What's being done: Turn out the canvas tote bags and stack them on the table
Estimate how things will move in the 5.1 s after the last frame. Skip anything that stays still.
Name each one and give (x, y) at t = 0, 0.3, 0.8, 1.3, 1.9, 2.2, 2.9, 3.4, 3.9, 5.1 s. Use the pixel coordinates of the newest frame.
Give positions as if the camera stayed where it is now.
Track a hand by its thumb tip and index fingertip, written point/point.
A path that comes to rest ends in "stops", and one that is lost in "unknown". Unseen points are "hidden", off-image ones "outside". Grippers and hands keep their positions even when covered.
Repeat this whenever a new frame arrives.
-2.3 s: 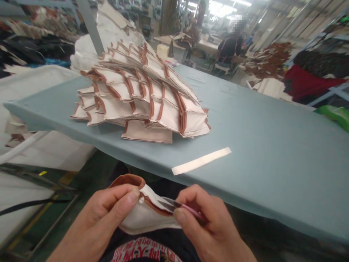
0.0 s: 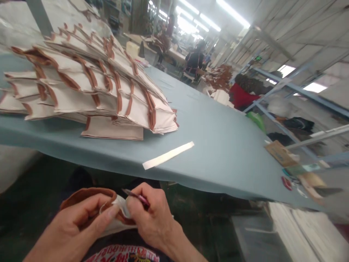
cream canvas tote bag with brown trim: (109, 210) (114, 215) (122, 224) (102, 250) (83, 253) outside outside outside (103, 232) (136, 203)
pink thread snips: (137, 197) (195, 153) (196, 159) stops
white fabric strip: (168, 155) (168, 155) (168, 155) (168, 155) (168, 155) (168, 155) (168, 155) (168, 155) (168, 155) (174, 151)
right hand: (133, 194)/(132, 203) (194, 154)/(192, 155) (187, 165)/(185, 160) (93, 219)/(92, 206) (71, 233)/(88, 239) (65, 241)/(87, 250) (89, 246)/(87, 255) (88, 243)/(94, 250) (131, 183)/(132, 181) (151, 159)/(148, 164)

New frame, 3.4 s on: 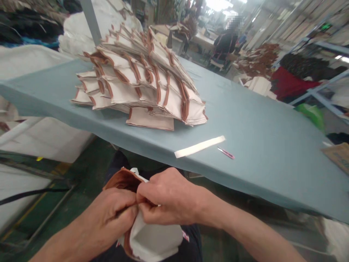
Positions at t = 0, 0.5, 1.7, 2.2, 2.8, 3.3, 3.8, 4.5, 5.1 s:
cream canvas tote bag with brown trim: (146, 227) (148, 199) (170, 183) (174, 177) (168, 180) (168, 181) (167, 180) (169, 181) (162, 182)
white fabric strip: (200, 146) (200, 146) (206, 141) (208, 141) (206, 140) (206, 139) (210, 137) (252, 135) (200, 129)
left hand: (136, 207)/(129, 231) (132, 184)/(130, 205) (170, 156)/(171, 153) (174, 153)/(175, 148) (172, 157)/(174, 151) (175, 157)/(180, 150) (174, 156)/(179, 150) (174, 156)/(176, 150) (162, 161)/(164, 159)
right hand: (145, 203)/(150, 209) (167, 165)/(168, 164) (181, 147)/(178, 151) (182, 147)/(180, 150) (189, 140)/(186, 146) (194, 136)/(192, 144) (221, 127)/(218, 128) (273, 122)/(268, 124) (212, 122)/(196, 134)

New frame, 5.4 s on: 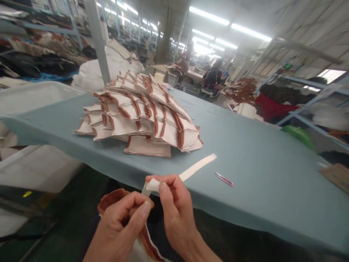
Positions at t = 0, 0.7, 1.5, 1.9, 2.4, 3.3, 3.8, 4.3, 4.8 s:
cream canvas tote bag with brown trim: (134, 237) (127, 254) (148, 246) (157, 237) (157, 207) (148, 190) (149, 189) (149, 190) (140, 235)
white fabric strip: (152, 186) (137, 199) (154, 197) (164, 192) (201, 159) (210, 153) (229, 153) (267, 161) (197, 199)
thin white backing strip: hidden hidden hidden hidden (169, 162) (182, 155) (178, 157) (174, 160) (174, 160)
left hand: (148, 201)/(148, 218) (137, 207)/(136, 224) (153, 193)/(151, 214) (159, 194)/(153, 214) (156, 164)/(151, 174) (157, 163)/(152, 160) (157, 162)/(152, 161) (155, 158)/(150, 156) (147, 184)/(144, 181)
right hand: (160, 180)/(153, 188) (140, 204)/(132, 210) (159, 198)/(153, 205) (173, 188)/(166, 190) (228, 155)/(223, 157) (221, 138)/(222, 140) (250, 138)/(250, 140) (277, 135)/(271, 140) (192, 160)/(192, 174)

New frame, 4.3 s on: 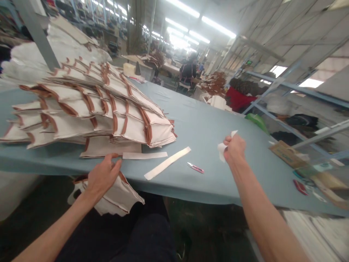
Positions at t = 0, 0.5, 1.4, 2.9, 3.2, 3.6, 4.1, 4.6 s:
cream canvas tote bag with brown trim: (115, 196) (92, 253) outside outside outside outside outside (69, 261)
white fabric strip: (225, 148) (118, 209) (75, 247) (95, 256) (100, 242) (92, 249) (87, 248) (97, 238)
left hand: (120, 159)/(116, 158) (101, 193)/(100, 189) (74, 236)/(88, 258) outside unknown
right hand: (231, 124)/(226, 128) (100, 165)/(126, 178) (88, 221)/(109, 224) (90, 252)/outside (97, 236)/(106, 252) (89, 245)/(97, 252) (85, 239)/(89, 253) (90, 228)/(95, 241)

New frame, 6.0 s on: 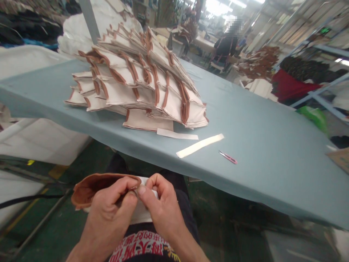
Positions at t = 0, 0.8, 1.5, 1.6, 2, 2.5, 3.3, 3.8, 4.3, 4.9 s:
cream canvas tote bag with brown trim: (123, 196) (115, 213) (128, 219) (128, 220) (130, 217) (133, 218) (133, 214) (127, 214) (131, 213) (134, 213)
white fabric strip: (147, 191) (140, 232) (132, 248) (132, 249) (136, 244) (132, 245) (140, 253) (139, 260) (144, 252) (148, 255)
left hand: (134, 188)/(141, 197) (133, 204)/(128, 219) (132, 209)/(127, 223) (133, 210)/(127, 224) (139, 201)/(123, 221) (137, 202)/(118, 219) (133, 212)/(132, 222) (127, 217)/(137, 222) (122, 212)/(142, 208) (135, 214)/(131, 227)
right hand: (137, 187)/(148, 197) (132, 202)/(143, 212) (133, 200)/(133, 202) (133, 202)/(135, 204) (141, 194)/(145, 204) (144, 195)/(141, 204) (145, 216)/(149, 212) (142, 219)/(145, 223) (134, 213)/(145, 214) (156, 219)/(156, 227)

